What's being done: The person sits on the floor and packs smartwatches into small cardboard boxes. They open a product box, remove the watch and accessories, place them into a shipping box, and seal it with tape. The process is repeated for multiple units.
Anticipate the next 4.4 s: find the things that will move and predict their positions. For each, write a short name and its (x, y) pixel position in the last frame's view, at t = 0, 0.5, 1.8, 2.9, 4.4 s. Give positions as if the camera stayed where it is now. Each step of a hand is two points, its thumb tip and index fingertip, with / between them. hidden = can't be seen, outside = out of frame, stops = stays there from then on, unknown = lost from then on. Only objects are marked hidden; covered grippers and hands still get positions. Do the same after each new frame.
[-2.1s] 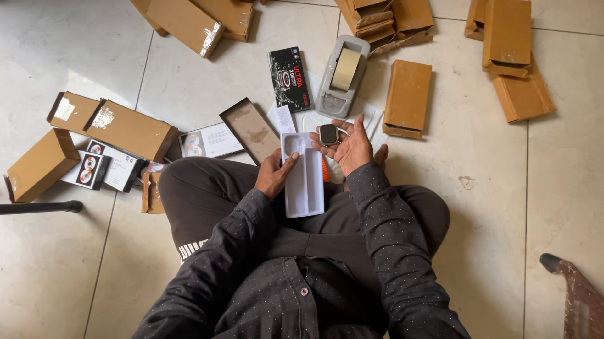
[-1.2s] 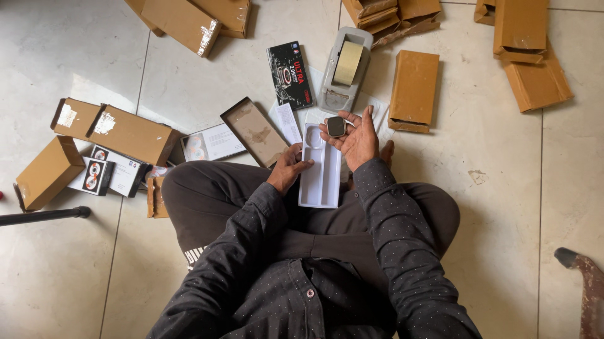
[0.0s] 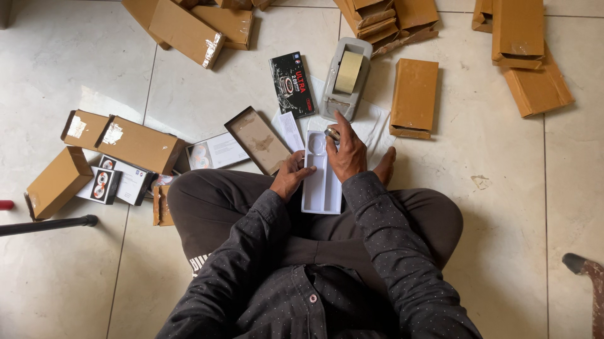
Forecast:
white watch box tray: (323, 173) (323, 178) (302, 179) (295, 205) (302, 185)
smartwatch body: (333, 136) (321, 144) (294, 147) (277, 174) (280, 159)
white charging cable: hidden hidden hidden (332, 150) (321, 175)
left hand: (314, 169)/(314, 158) (315, 169)/(316, 160) (286, 173)/(288, 163) (281, 191)/(281, 181) (280, 180)/(282, 162)
right hand: (329, 138)/(337, 111) (328, 138)/(327, 131) (316, 136)/(310, 130) (335, 156)/(333, 145) (325, 174)/(321, 170)

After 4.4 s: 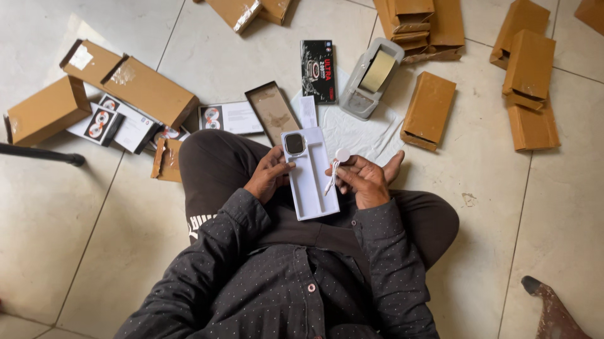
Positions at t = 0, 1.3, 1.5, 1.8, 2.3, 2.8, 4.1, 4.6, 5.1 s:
white watch box tray: (311, 174) (255, 173) (256, 172) (275, 166) (329, 111) (336, 113) (318, 107) (325, 105) (335, 109)
smartwatch body: (294, 144) (235, 144) (237, 142) (257, 134) (321, 82) (329, 86) (304, 84) (315, 81) (330, 87)
white charging cable: (336, 169) (250, 188) (252, 186) (270, 180) (325, 120) (328, 121) (315, 116) (319, 116) (328, 120)
long orange watch strap: hidden (312, 161) (308, 166) (331, 148) (364, 148) (360, 127) (330, 111) (335, 113) (343, 118)
short orange watch strap: (309, 164) (309, 164) (309, 164) (309, 164) (309, 164) (309, 164) (357, 154) (356, 125) (350, 133)
left hand: (291, 165)/(294, 148) (242, 160)/(236, 147) (244, 160)/(238, 147) (262, 152)/(257, 140) (320, 97)/(316, 91) (327, 99)/(326, 95) (305, 93)/(304, 95) (314, 93)/(313, 93) (327, 98)/(326, 96)
right hand: (341, 169)/(337, 164) (315, 169)/(323, 155) (315, 170)/(320, 160) (324, 155)/(337, 148) (354, 136)/(366, 132) (353, 114)/(360, 116) (354, 147)/(362, 141) (356, 111)/(356, 113) (349, 118)/(354, 120)

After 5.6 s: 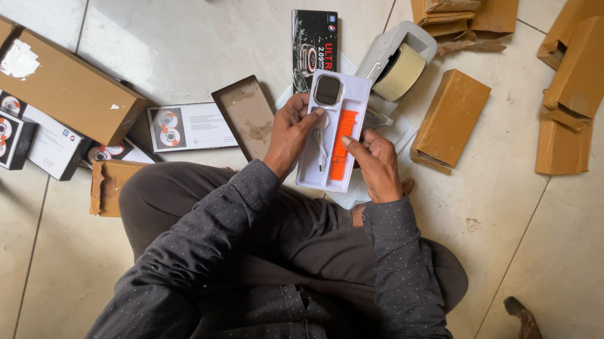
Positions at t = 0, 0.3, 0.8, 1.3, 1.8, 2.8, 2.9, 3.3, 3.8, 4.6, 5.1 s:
white watch box tray: (333, 131) (371, 122) (402, 120) (401, 128) (401, 125) (304, 63) (294, 55) (311, 75) (346, 122) (347, 129) (374, 114)
smartwatch body: (327, 90) (378, 76) (423, 76) (424, 85) (422, 81) (289, 7) (273, 1) (299, 23) (365, 78) (367, 83) (413, 78)
white charging cable: (321, 144) (345, 138) (368, 134) (370, 140) (368, 137) (283, 96) (277, 90) (293, 118) (312, 151) (318, 136) (342, 110)
long orange watch strap: (342, 146) (374, 142) (400, 144) (401, 148) (400, 146) (320, 78) (312, 70) (320, 92) (337, 165) (344, 159) (358, 147)
short orange watch strap: (344, 135) (382, 130) (410, 135) (411, 142) (410, 139) (320, 66) (312, 59) (322, 82) (337, 107) (360, 145) (376, 140)
white QR code leaflet: (303, 142) (303, 142) (303, 142) (316, 139) (323, 108) (329, 145) (327, 139) (373, 122) (362, 126) (364, 129) (401, 124)
left hand: (321, 110)/(322, 104) (318, 100)/(319, 93) (279, 125)/(278, 121) (299, 135)/(309, 129) (311, 112)/(303, 117) (282, 31)/(283, 51) (271, 22)/(274, 44) (292, 40)/(289, 63) (355, 95)/(349, 99) (311, 63)/(317, 75) (264, 89)/(268, 83)
right hand: (346, 141)/(343, 136) (381, 134)/(377, 120) (413, 134)/(407, 128) (413, 141)/(405, 137) (412, 139)/(403, 135) (319, 156)/(340, 147) (320, 152)/(336, 148) (371, 135)/(369, 130) (363, 136)/(364, 135) (368, 129)/(364, 128) (391, 124)/(383, 121)

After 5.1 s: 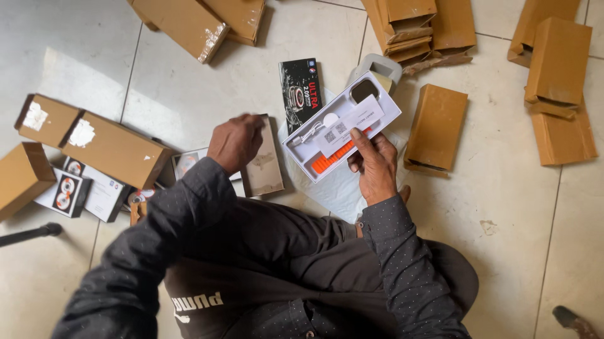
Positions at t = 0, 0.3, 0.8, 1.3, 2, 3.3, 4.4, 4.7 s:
white watch box tray: (342, 127) (334, 136) (336, 138) (346, 133) (347, 123) (340, 127) (341, 129) (335, 137)
smartwatch body: (364, 91) (345, 98) (348, 99) (360, 98) (368, 95) (360, 96) (362, 92) (351, 95)
white charging cable: (314, 130) hidden hidden hidden hidden hidden (307, 158) (304, 169)
long orange watch strap: (336, 156) (331, 160) (329, 161) (330, 158) (350, 139) (339, 150) (335, 156) (334, 163)
short orange watch strap: (348, 147) (342, 146) (342, 146) (355, 133) (358, 134) (345, 146) (346, 147) (344, 151)
white QR code leaflet: (348, 126) (334, 133) (333, 133) (338, 122) (328, 120) (342, 129) (345, 128) (338, 136)
black ULTRA watch box lid: (261, 158) (261, 158) (261, 158) (261, 158) (261, 158) (261, 158) (270, 135) (306, 98)
left hand: (259, 130)/(262, 124) (330, 120)/(316, 108) (340, 127)/(333, 102) (316, 114)/(309, 111) (323, 132)/(330, 137) (324, 147)/(312, 164) (271, 131)/(233, 92) (307, 113)/(296, 99)
right hand: (357, 131)/(354, 131) (342, 139)/(345, 140) (342, 142)/(340, 143) (348, 138)/(348, 139) (360, 135)/(351, 136) (347, 136)/(348, 134) (352, 134)/(352, 134) (349, 140)/(347, 139)

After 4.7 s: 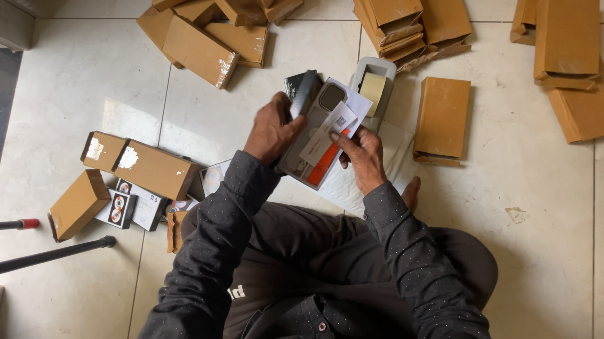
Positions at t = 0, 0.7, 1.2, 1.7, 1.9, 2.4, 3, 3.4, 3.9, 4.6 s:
white watch box tray: (325, 135) (343, 144) hidden hidden hidden hidden hidden hidden hidden hidden
black ULTRA watch box lid: (298, 108) (334, 127) (334, 131) (317, 156) (314, 160) (309, 163) (316, 165) (312, 165) (290, 167) (290, 167)
brown cardboard shipping box: (443, 120) (443, 120) (443, 120) (443, 120) (443, 120) (443, 120) (443, 120) (445, 104) (310, 229) (318, 224)
left hand: (300, 120)/(291, 111) (355, 134)/(337, 89) (361, 156)/(339, 93) (324, 185)/(310, 124) (304, 203)/(299, 155) (291, 163)/(268, 150) (305, 161)/(294, 145) (308, 155)/(298, 140) (338, 227)/(329, 181) (317, 194)/(310, 182)
right hand: (336, 135)/(337, 136) (343, 136)/(340, 137) (338, 153)/(327, 150) (326, 157)/(323, 139) (335, 146)/(332, 131) (331, 149)/(331, 141) (383, 130)/(406, 120) (413, 131)/(477, 119) (365, 234)/(320, 191) (354, 154)/(354, 173)

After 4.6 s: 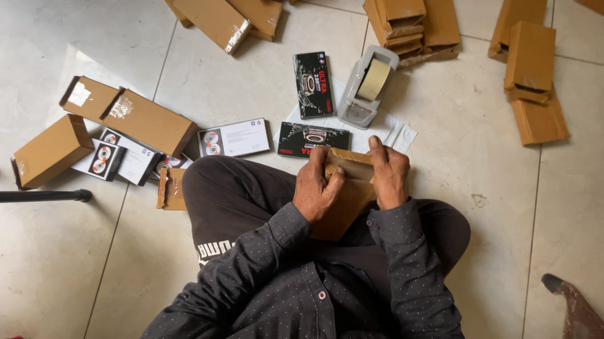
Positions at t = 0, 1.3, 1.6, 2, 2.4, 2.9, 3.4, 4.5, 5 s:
black ULTRA watch box lid: (313, 140) (313, 151) (343, 115) (440, 144) (421, 168) (356, 181) (367, 173) hidden hidden
brown cardboard shipping box: (342, 193) (326, 212) (317, 193) (362, 205) (362, 213) (348, 201) (349, 210) (336, 214) (336, 215)
left hand: (338, 169)/(329, 159) (303, 204)/(315, 196) (284, 175)/(306, 169) (347, 176)/(354, 165) (357, 174)/(361, 170) (334, 162)/(342, 159) (346, 175)/(345, 162) (332, 168)/(338, 170) (342, 191)/(337, 176)
right hand: (373, 138)/(366, 159) (321, 167)/(333, 135) (346, 131)/(354, 124) (403, 175)/(415, 155) (398, 201)/(401, 189) (360, 191)/(368, 177) (361, 194)/(388, 170) (363, 173)/(358, 177) (355, 183)/(350, 179)

